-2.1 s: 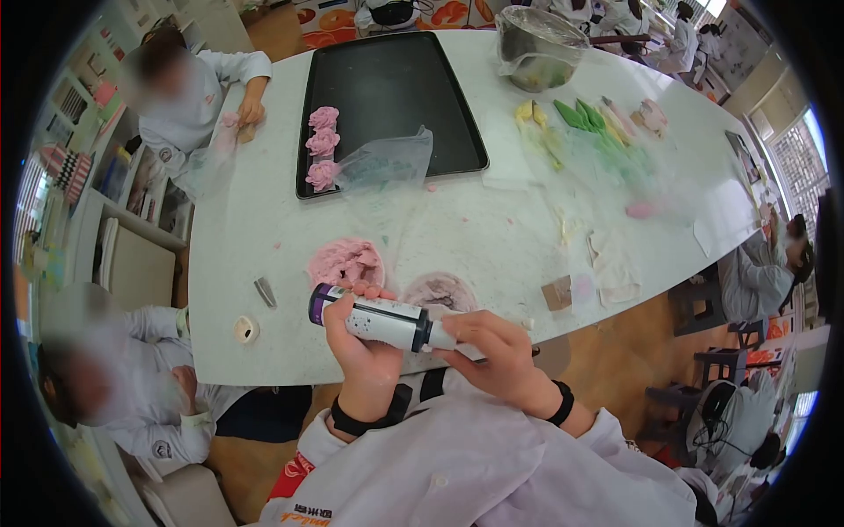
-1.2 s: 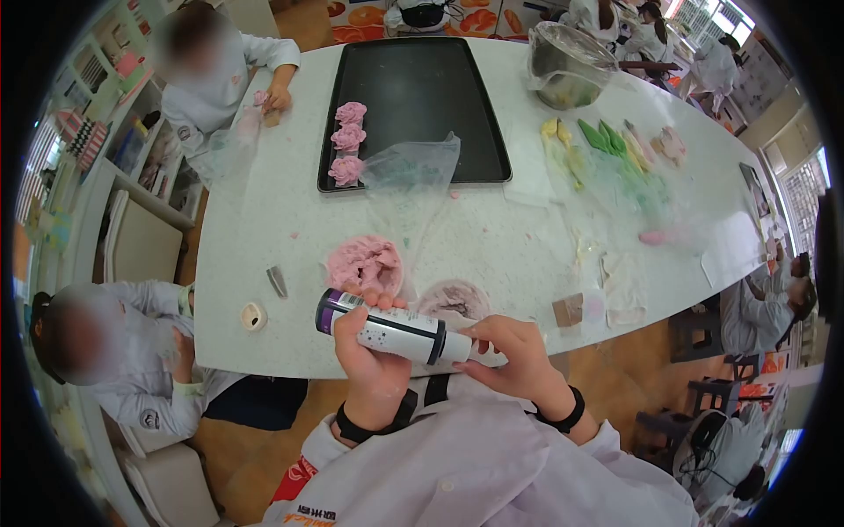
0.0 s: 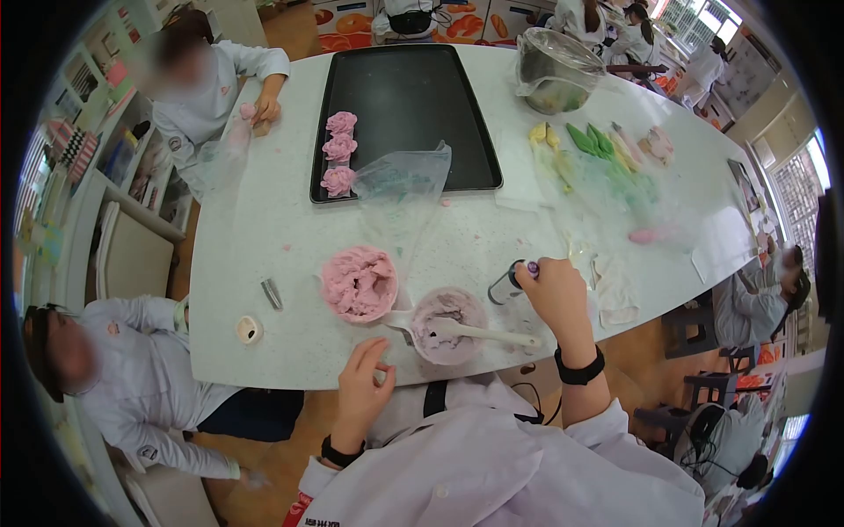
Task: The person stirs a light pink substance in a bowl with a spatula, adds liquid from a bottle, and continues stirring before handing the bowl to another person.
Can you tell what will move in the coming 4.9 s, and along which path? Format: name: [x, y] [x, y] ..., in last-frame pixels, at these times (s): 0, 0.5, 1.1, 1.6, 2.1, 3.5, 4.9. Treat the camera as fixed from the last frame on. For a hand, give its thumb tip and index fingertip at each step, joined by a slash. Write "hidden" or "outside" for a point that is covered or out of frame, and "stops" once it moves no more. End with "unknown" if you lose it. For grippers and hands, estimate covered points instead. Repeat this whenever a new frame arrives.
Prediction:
white spatula: [485, 333] [476, 334] [489, 338] [503, 322] [498, 325] [501, 329] [486, 344]
left hand: [392, 371]/[386, 343] [414, 359]/[404, 319] [444, 368]/[423, 362] stops
right hand: [519, 266]/[540, 280] [499, 346]/[508, 338] [528, 354]/[517, 338] [546, 339]/[537, 328] [545, 348]/[524, 327] [546, 361]/[528, 334] [529, 376]/[512, 351]

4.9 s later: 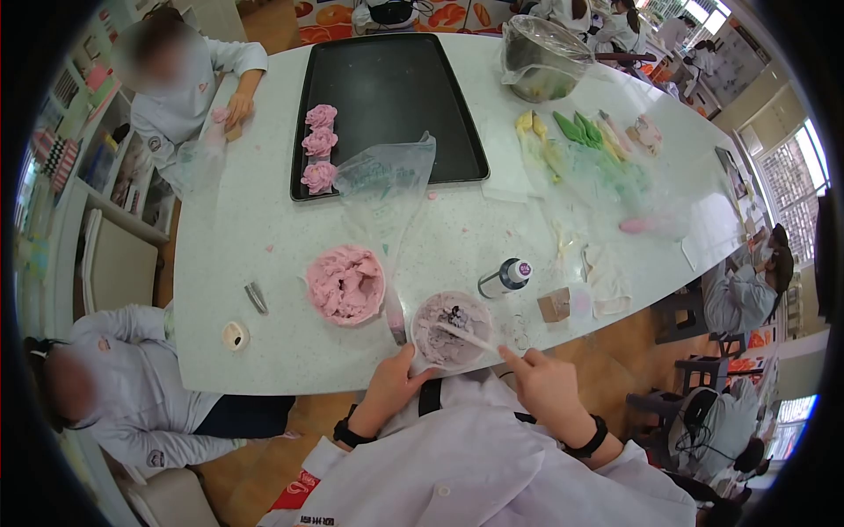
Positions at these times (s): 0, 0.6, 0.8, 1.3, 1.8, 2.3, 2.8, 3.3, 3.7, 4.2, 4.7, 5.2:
white spatula: [479, 343] [493, 327] [475, 345] [468, 362] [467, 338] [464, 335] [484, 323] [467, 326] [477, 345] [454, 304] [456, 360] [448, 323]
left hand: [436, 369]/[412, 363] [436, 370]/[412, 363] [436, 369]/[412, 362] [436, 368]/[412, 361] [431, 364]/[408, 357] [436, 364]/[413, 349] [436, 363]/[412, 350] [437, 359]/[399, 314] stops
right hand: [524, 374]/[506, 350] [529, 369]/[512, 340] [517, 380]/[499, 358] [511, 401]/[490, 370] [503, 355]/[485, 335] [455, 314]/[463, 343] [510, 305]/[517, 339] [471, 295]/[481, 332] [467, 337]/[488, 360] [443, 282]/[454, 314] [444, 367]/[463, 375] [463, 348]/[489, 356]

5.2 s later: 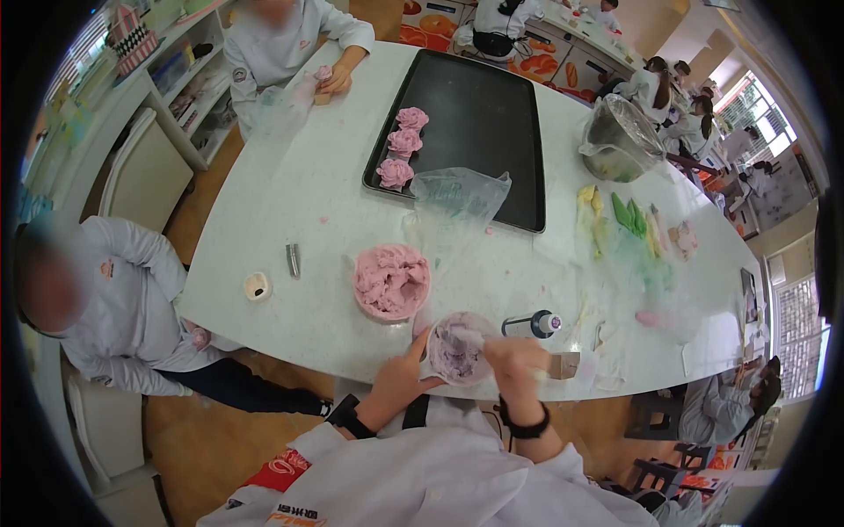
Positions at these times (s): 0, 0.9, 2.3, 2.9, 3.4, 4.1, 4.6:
white spatula: [489, 347] [479, 342] [500, 356] [485, 384] [505, 374] [507, 359] [513, 370]
left hand: [445, 382]/[427, 329] [445, 387]/[426, 332] [443, 388]/[425, 331] [437, 391]/[429, 336] [451, 390]/[429, 341] [474, 394]/[473, 385] [440, 395]/[436, 388]
right hand: [497, 372]/[512, 386] [477, 330]/[483, 358] [525, 364]/[526, 382] [482, 389]/[492, 394] [518, 369]/[512, 394] [518, 333]/[508, 368] [535, 361]/[538, 387]

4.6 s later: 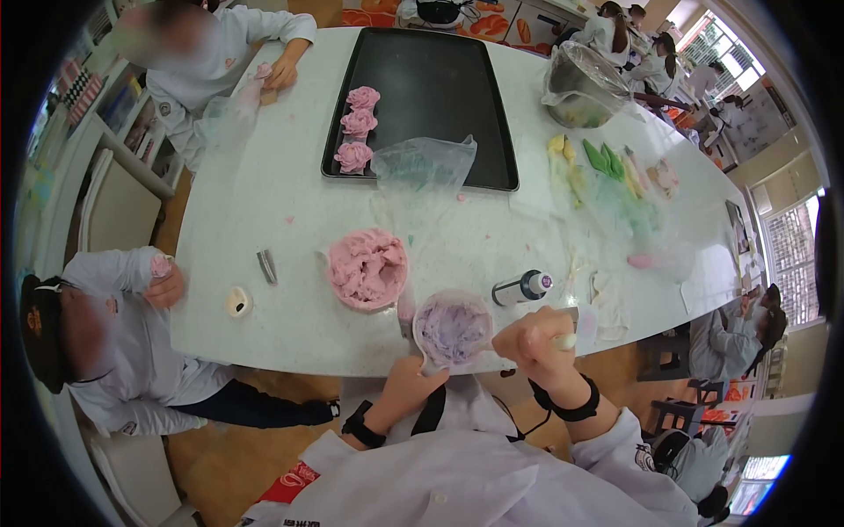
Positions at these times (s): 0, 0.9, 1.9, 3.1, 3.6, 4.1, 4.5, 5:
clear plastic bowl of pale lilac cream: [454, 329] [450, 331] [455, 343] [459, 345] [455, 343] [213, 372] [188, 339] [167, 361]
white spatula: [508, 343] [467, 313] [483, 327] [441, 380] [473, 368] hidden hidden hidden
left hand: [440, 376]/[436, 369] [451, 370]/[424, 339] [444, 380]/[417, 323] [445, 381]/[419, 324] [448, 379]/[419, 322] [245, 398]/[200, 377] [221, 360]/[179, 357] [269, 415]/[257, 423]
right hand: [529, 331]/[538, 356] [498, 307]/[501, 334] [532, 316]/[521, 342] [410, 397]/[437, 397] [464, 378]/[468, 385] [370, 420]/[346, 393] [393, 389]/[382, 393] [395, 369]/[387, 371]

